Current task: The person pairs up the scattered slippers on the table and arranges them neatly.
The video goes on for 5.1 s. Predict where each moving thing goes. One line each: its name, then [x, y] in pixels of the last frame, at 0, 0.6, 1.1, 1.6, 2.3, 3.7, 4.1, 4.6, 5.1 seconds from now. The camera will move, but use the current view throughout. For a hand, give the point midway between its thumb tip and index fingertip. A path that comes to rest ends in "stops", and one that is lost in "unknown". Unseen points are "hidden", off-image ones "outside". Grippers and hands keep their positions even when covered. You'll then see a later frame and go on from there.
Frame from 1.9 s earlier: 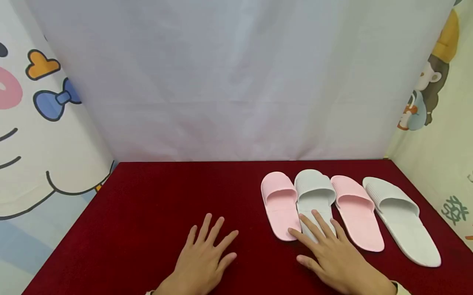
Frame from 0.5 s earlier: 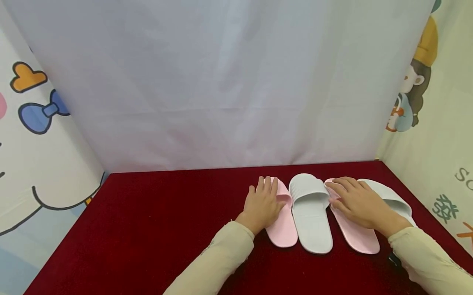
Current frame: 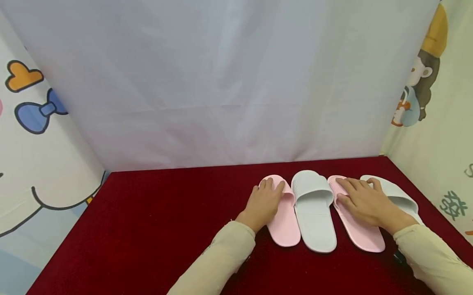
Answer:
pink slipper: [281, 211] [282, 218] [280, 233] [280, 238] [275, 248] [271, 251] stops
pink slipper: [356, 214] [359, 222] [363, 234] [365, 241] [363, 246] [363, 246] [357, 246] [338, 251] [318, 250]
left hand: [277, 187] [276, 193] [277, 205] [276, 210] [269, 218] [265, 220] stops
right hand: [329, 184] [330, 193] [334, 202] [338, 207] [341, 210] [343, 213] [341, 216] [321, 219] [304, 216]

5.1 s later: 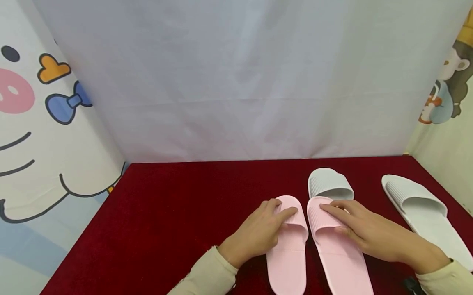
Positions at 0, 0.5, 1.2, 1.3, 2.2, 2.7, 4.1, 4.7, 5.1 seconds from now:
pink slipper: [287, 247] [283, 246] [255, 248] [253, 248] [223, 245] [218, 233] [205, 207] [201, 196] [200, 192]
pink slipper: [338, 248] [330, 251] [301, 247] [298, 247] [266, 242] [257, 230] [240, 207] [233, 194] [233, 192]
left hand: [281, 213] [280, 214] [254, 215] [251, 215] [227, 212] [220, 203] [208, 182] [204, 172] [204, 170]
right hand: [322, 214] [315, 214] [286, 212] [282, 212] [253, 209] [248, 200] [230, 182] [223, 172] [223, 171]

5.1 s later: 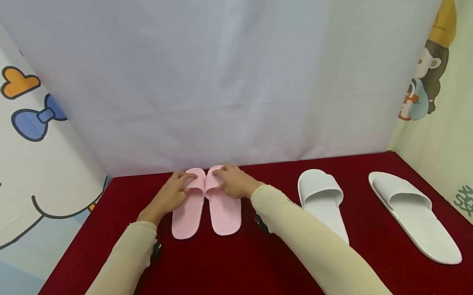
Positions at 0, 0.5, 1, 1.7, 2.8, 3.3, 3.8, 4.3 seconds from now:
white slipper: [323, 210] [323, 210] [323, 210] [323, 210] [323, 210] [325, 212] [325, 212] [330, 218]
white slipper: [414, 216] [414, 216] [414, 216] [414, 216] [415, 216] [413, 216] [399, 219] [393, 220]
left hand: [191, 180] [200, 189] [214, 216] [247, 227] [295, 194] [308, 186] [313, 188] [313, 191]
right hand: [212, 180] [216, 186] [234, 213] [305, 210] [379, 182] [382, 181] [377, 186] [371, 189]

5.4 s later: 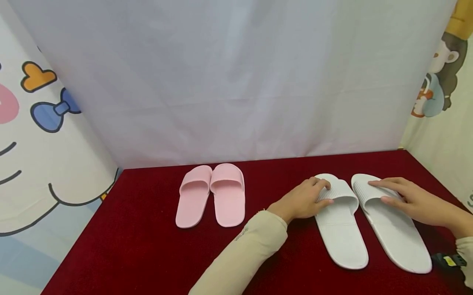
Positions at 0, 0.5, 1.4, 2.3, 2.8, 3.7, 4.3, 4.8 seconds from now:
white slipper: [340, 220] [340, 221] [335, 228] [306, 245] [283, 252] [269, 239] [268, 213] [265, 201]
white slipper: [391, 222] [385, 224] [381, 231] [353, 246] [332, 251] [315, 238] [309, 212] [305, 200]
left hand: [322, 193] [322, 194] [320, 198] [294, 213] [275, 220] [262, 205] [262, 187] [261, 177]
right hand: [364, 190] [360, 191] [359, 196] [332, 209] [313, 216] [297, 203] [295, 184] [292, 175]

